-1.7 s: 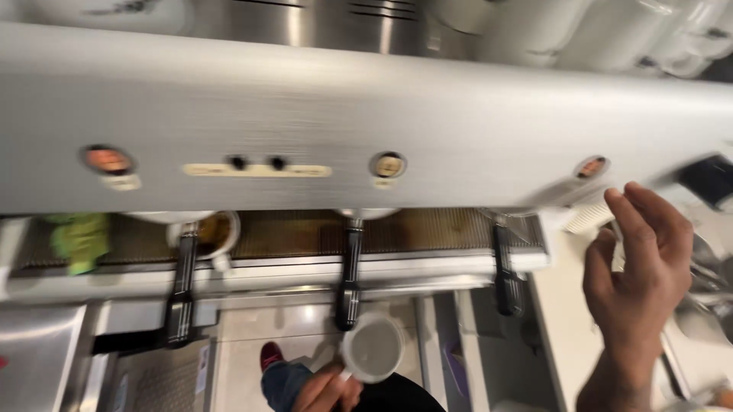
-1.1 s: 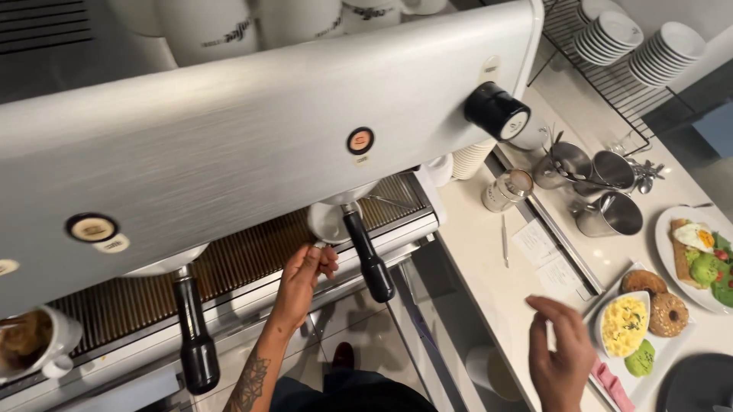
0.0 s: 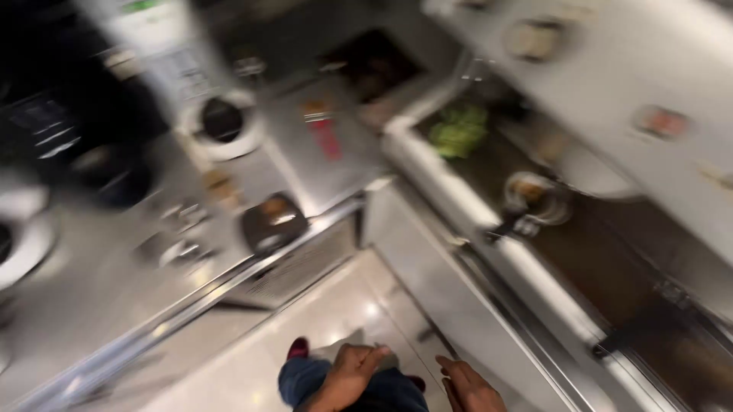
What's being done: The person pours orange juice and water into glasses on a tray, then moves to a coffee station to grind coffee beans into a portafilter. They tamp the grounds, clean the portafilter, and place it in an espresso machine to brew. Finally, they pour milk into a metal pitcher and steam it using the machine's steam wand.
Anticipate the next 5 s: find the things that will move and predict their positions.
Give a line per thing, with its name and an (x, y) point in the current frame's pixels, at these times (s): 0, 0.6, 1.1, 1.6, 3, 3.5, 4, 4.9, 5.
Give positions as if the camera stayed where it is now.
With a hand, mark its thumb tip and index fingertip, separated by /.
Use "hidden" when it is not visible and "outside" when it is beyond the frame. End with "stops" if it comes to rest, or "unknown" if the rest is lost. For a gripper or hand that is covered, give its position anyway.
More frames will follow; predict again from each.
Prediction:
steel milk pitcher: (183, 215) (183, 215) (154, 193) outside outside outside outside outside outside
left hand: (384, 349)/(362, 372) (159, 291)/(126, 279) (92, 312)/(64, 289) outside outside outside outside outside outside
right hand: (446, 379)/(438, 357) (197, 263)/(203, 246) (136, 205)/(154, 215) outside outside outside outside outside outside

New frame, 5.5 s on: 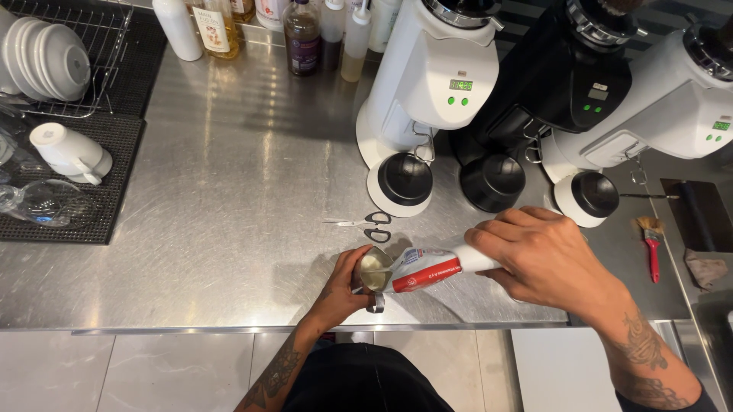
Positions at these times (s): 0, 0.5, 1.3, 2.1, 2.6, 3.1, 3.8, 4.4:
steel milk pitcher: (373, 270) (378, 268) (377, 271) hidden hidden (625, 324) outside outside
white and red milk bag: (438, 267) (433, 265) (441, 263) (419, 261) hidden hidden hidden hidden
right hand: (486, 271)/(475, 242) (482, 266)/(468, 241) (467, 280)/(466, 246) (445, 302)/(453, 269) (721, 395)/(721, 390) outside outside outside

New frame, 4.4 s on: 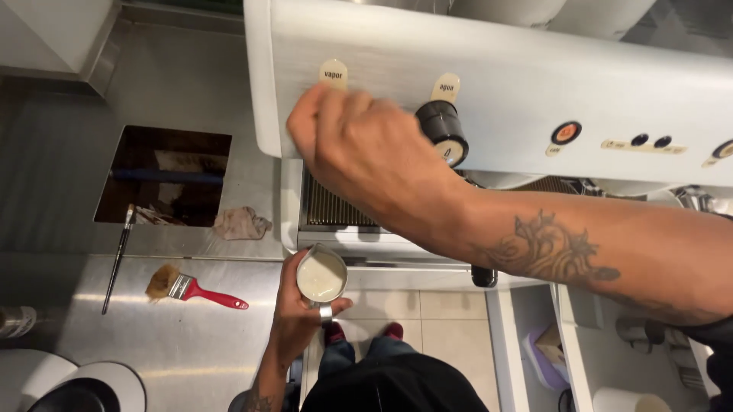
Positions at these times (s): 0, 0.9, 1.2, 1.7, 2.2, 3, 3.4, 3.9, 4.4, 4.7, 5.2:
steel milk pitcher: (321, 276) (319, 288) (342, 286) (351, 292) stops
metal steam wand: hidden (350, 176) (354, 206) (355, 220) stops
left hand: (348, 308)/(316, 254) (345, 307)/(316, 257) (360, 311)/(338, 264) (369, 320)/(345, 259) (336, 328)/(344, 260) (342, 320)/(345, 259) (354, 323)/(343, 257) (363, 322)/(342, 255) (353, 323)/(344, 255) stops
right hand: (353, 143)/(323, 104) (343, 189)/(350, 183) (350, 223)/(360, 222) (304, 151)/(358, 97) (354, 153)/(323, 108) (354, 133)/(326, 111) (534, 259)/(536, 239) (469, 226)/(472, 234) (476, 238)/(476, 232) stops

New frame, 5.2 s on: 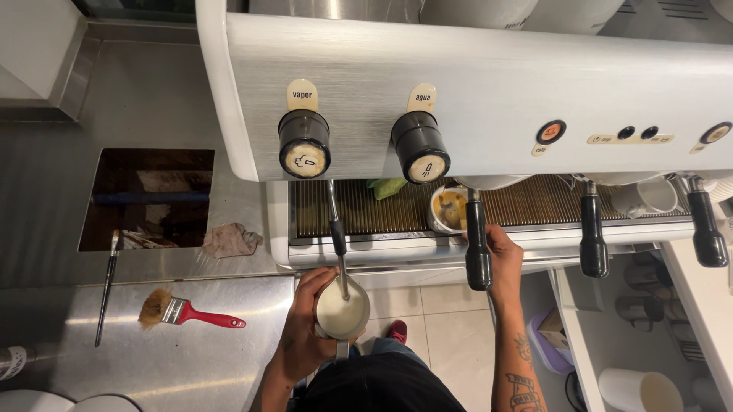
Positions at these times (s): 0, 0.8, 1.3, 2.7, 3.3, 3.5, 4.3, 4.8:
right hand: (471, 237)/(469, 233) (503, 256)/(499, 262) (383, 282)/(367, 276) (357, 257)/(333, 271) (357, 256)/(333, 273) (357, 256)/(333, 273) (359, 258)/(339, 271) (360, 257)/(339, 268)

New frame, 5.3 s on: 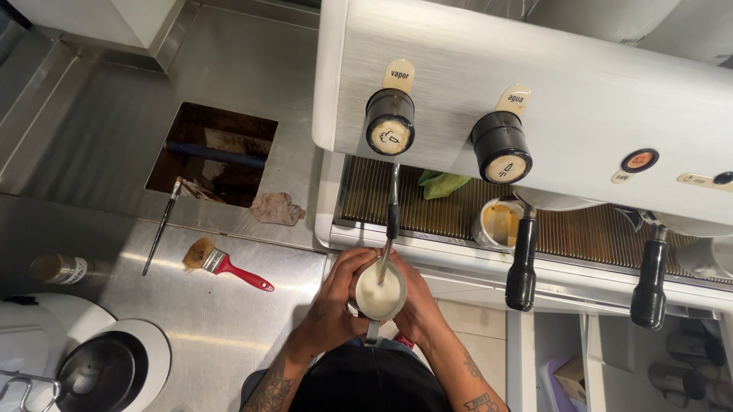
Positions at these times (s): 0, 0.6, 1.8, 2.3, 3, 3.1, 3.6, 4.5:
right hand: (394, 249)/(373, 256) (395, 250)/(373, 257) (395, 251)/(371, 258) (394, 251)/(372, 256) (392, 252)/(372, 256) (393, 251)/(371, 256) (393, 251)/(372, 257) (416, 216)/(421, 194)

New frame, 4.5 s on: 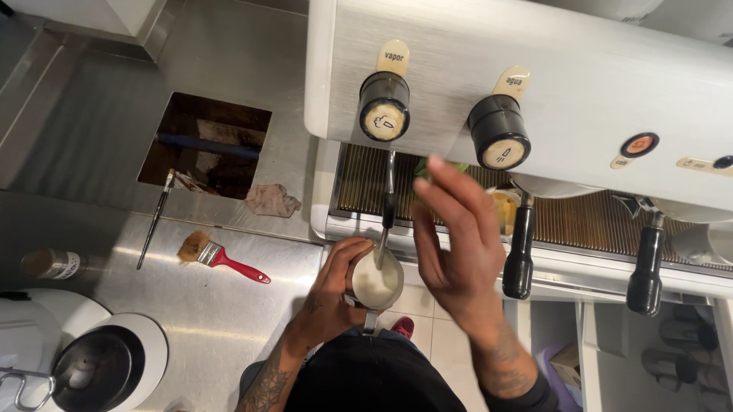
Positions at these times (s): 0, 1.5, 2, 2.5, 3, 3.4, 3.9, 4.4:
steel milk pitcher: (377, 279) (376, 280) (376, 282) (374, 284) (353, 284) (288, 305) (329, 318) (538, 371)
green cloth: (436, 171) (436, 171) (436, 171) (401, 233) (382, 269) (362, 237) (375, 173) (375, 173)
metal steam wand: (388, 209) (388, 209) (388, 209) (388, 209) (388, 209) (381, 202) (378, 162) (378, 162)
left hand: (372, 312)/(371, 244) (373, 311)/(369, 248) (363, 305)/(370, 244) (385, 310)/(370, 243) (371, 313)/(348, 260) (320, 324)/(278, 282) (368, 340)/(309, 290) (537, 391)/(517, 327)
right hand: (414, 203)/(418, 181) (404, 142)/(359, 88) (341, 110)/(380, 34) (419, 176)/(435, 151) (394, 279)/(399, 257) (356, 244)/(366, 239) (405, 253)/(414, 244) outside/(516, 394)

